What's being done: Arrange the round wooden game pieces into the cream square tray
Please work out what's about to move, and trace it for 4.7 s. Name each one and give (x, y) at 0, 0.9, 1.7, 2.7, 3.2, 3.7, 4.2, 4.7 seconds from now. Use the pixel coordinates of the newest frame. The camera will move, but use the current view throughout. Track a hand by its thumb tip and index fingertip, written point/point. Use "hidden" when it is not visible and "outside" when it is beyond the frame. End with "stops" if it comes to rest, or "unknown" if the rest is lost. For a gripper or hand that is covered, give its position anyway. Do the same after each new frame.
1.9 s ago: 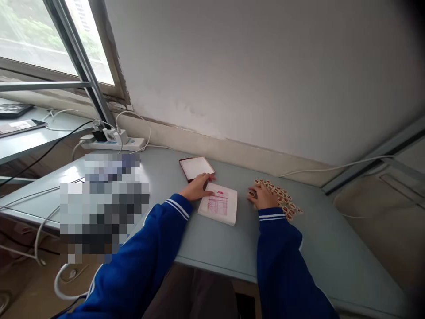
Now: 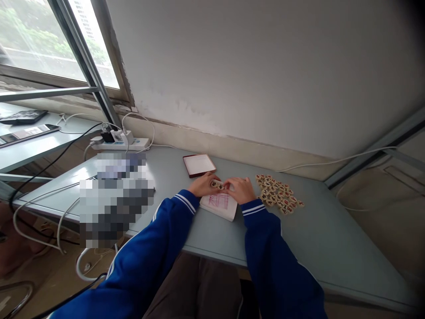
cream square tray: (220, 201) (221, 200) (221, 198) (222, 198) (225, 197) (225, 191) stops
left hand: (222, 192)/(220, 182) (221, 190)/(219, 181) (219, 189)/(219, 180) (218, 190)/(220, 179) (217, 187)/(217, 178) (217, 179)/(217, 177) (221, 187)/(220, 172) (219, 187)/(220, 175)
right hand: (228, 187)/(227, 185) (231, 190)/(229, 185) (262, 192)/(260, 187) (233, 191)/(233, 189) (260, 202)/(260, 197) (221, 190)/(221, 188) (234, 186)/(235, 181) (231, 186)/(235, 185)

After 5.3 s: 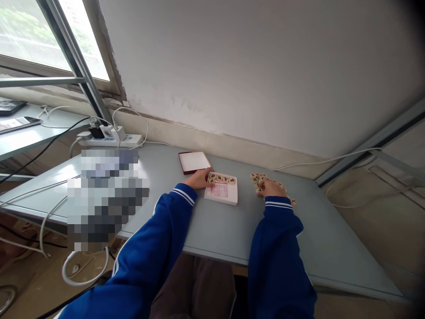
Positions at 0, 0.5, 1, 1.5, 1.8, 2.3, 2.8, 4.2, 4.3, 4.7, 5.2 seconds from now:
round wooden game piece: hidden hidden hidden (242, 182) (228, 181) hidden hidden hidden hidden hidden hidden
round wooden game piece: hidden hidden hidden hidden hidden hidden (242, 181) (224, 182) hidden hidden hidden
left hand: (214, 186)/(215, 174) (214, 186)/(215, 174) (218, 187)/(215, 173) (219, 186)/(214, 174) (218, 186)/(215, 174) (216, 177)/(211, 166) (213, 175)/(212, 167) (216, 178)/(213, 172) (216, 178)/(213, 172) (215, 187)/(212, 170) (214, 186)/(213, 170)
right hand: (259, 192)/(260, 187) (227, 186)/(227, 181) (227, 182)/(225, 182) (242, 183)/(244, 181) (226, 187)/(226, 182) (255, 180)/(255, 177) (243, 184)/(244, 179) (229, 185)/(227, 180) (219, 190)/(217, 185) (227, 183)/(224, 184) (254, 187)/(254, 187)

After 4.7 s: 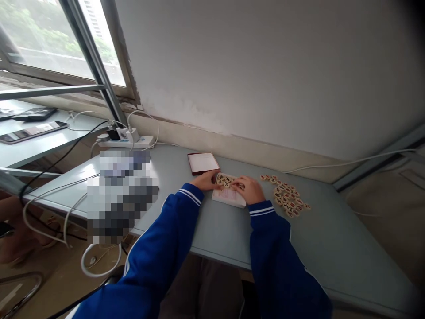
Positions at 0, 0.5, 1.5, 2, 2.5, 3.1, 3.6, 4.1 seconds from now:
left hand: (223, 189)/(221, 172) (223, 188)/(221, 172) (223, 184)/(220, 169) (109, 226)/(109, 204) (113, 219)/(112, 200) (230, 186)/(229, 174) (227, 183)/(228, 174) (225, 184)/(227, 175)
right hand: (235, 185)/(233, 185) (264, 189)/(265, 190) (245, 187)/(244, 187) (274, 207)/(277, 203) (270, 204)/(274, 200) (235, 194)/(231, 189) (236, 196)/(233, 193) (273, 189)/(272, 186)

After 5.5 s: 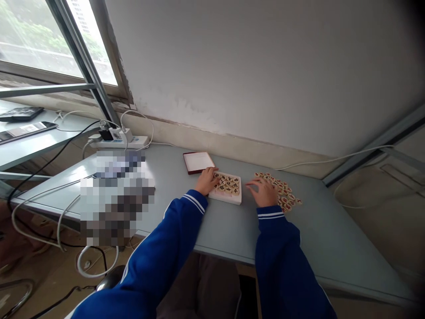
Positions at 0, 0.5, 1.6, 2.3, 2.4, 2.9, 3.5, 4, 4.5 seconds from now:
black smartphone: hidden hidden hidden (126, 201) (121, 208) (69, 204) (70, 203) (69, 200) hidden
round wooden game piece: hidden (250, 187) (216, 190) hidden hidden hidden hidden hidden hidden
left hand: (219, 177)/(218, 170) (215, 176)/(215, 172) (216, 177)/(216, 172) (153, 207)/(125, 188) (133, 221)/(95, 203) (76, 216)/(14, 199) (74, 213)/(58, 196) (72, 205)/(50, 187) (223, 183)/(223, 174)
right hand: (249, 186)/(248, 186) (250, 189)/(250, 184) (217, 195)/(213, 190) (219, 192)/(217, 194) (218, 193)/(216, 194) (220, 193)/(218, 195) (221, 194)/(218, 195) (232, 188)/(228, 187) (268, 190)/(266, 185)

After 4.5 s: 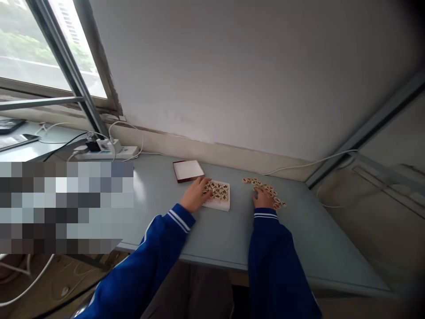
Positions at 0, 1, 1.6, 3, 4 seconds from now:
round wooden game piece: hidden (240, 185) (211, 200) hidden hidden
right hand: (256, 195)/(254, 190) (240, 187)/(240, 184) (213, 202)/(210, 200) (259, 188)/(256, 184) (219, 204)/(217, 204)

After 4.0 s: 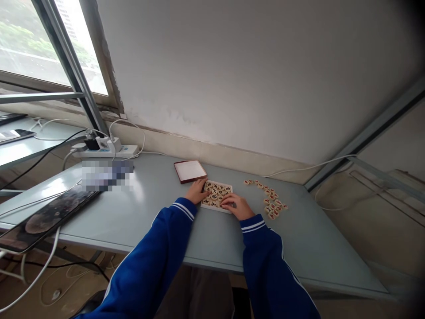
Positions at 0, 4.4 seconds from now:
left hand: (211, 192)/(208, 179) (150, 208)/(153, 193)
right hand: (221, 206)/(220, 206) (244, 203)/(245, 192)

